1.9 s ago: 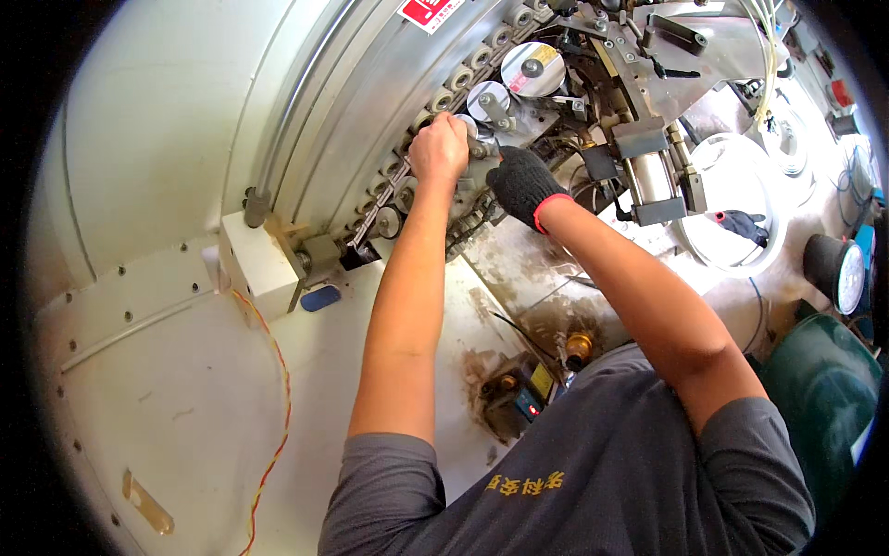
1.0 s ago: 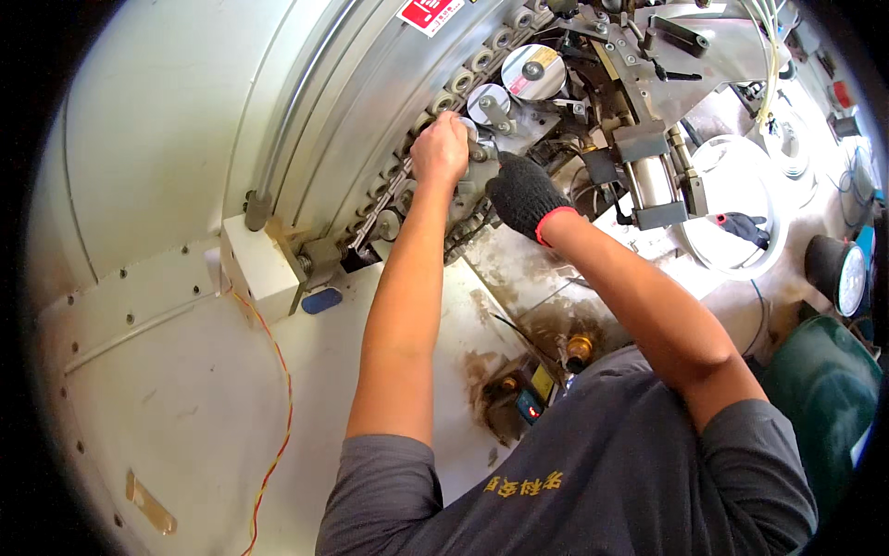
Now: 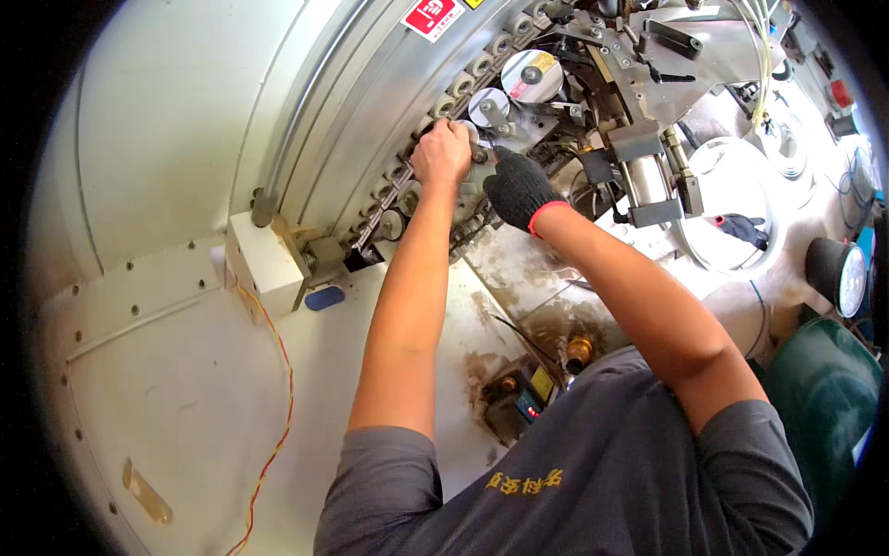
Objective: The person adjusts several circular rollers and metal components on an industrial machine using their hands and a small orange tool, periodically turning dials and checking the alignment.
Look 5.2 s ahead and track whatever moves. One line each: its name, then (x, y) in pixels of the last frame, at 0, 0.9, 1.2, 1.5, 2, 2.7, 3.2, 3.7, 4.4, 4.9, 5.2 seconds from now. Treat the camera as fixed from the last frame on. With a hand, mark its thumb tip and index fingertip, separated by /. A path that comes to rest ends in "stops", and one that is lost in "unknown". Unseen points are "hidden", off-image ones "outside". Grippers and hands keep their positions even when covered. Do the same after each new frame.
small orange-handled screwdriver: (496, 156) (497, 246) (488, 209) (485, 197) (478, 201) (478, 198) (480, 195) (482, 192) (474, 195) (501, 200) (476, 201)
left hand: (452, 119)/(447, 125) (442, 196)/(448, 203) (440, 155)/(428, 138) (440, 156)/(429, 143) (440, 155)/(428, 149) (440, 154)/(428, 150) (440, 155)/(428, 150) (441, 155)/(429, 149) (439, 162)/(428, 155) (460, 164)/(437, 164) (460, 168)/(441, 161)
right hand: (491, 178)/(498, 158) (526, 266)/(508, 242) (487, 241)/(481, 215) (473, 215)/(480, 191) (472, 207)/(464, 188) (469, 209)/(464, 200) (471, 219)/(475, 191) (480, 217)/(477, 189) (478, 215)/(470, 181) (497, 219)/(494, 193) (469, 227)/(475, 193)

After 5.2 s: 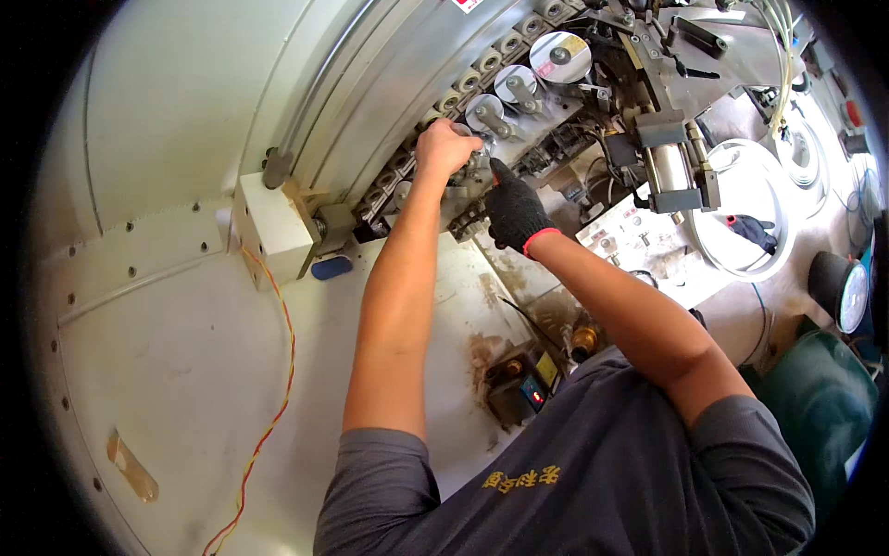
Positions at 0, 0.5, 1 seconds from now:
right hand: (488, 200)/(495, 167) (490, 180)/(489, 144) (491, 192)/(487, 161)

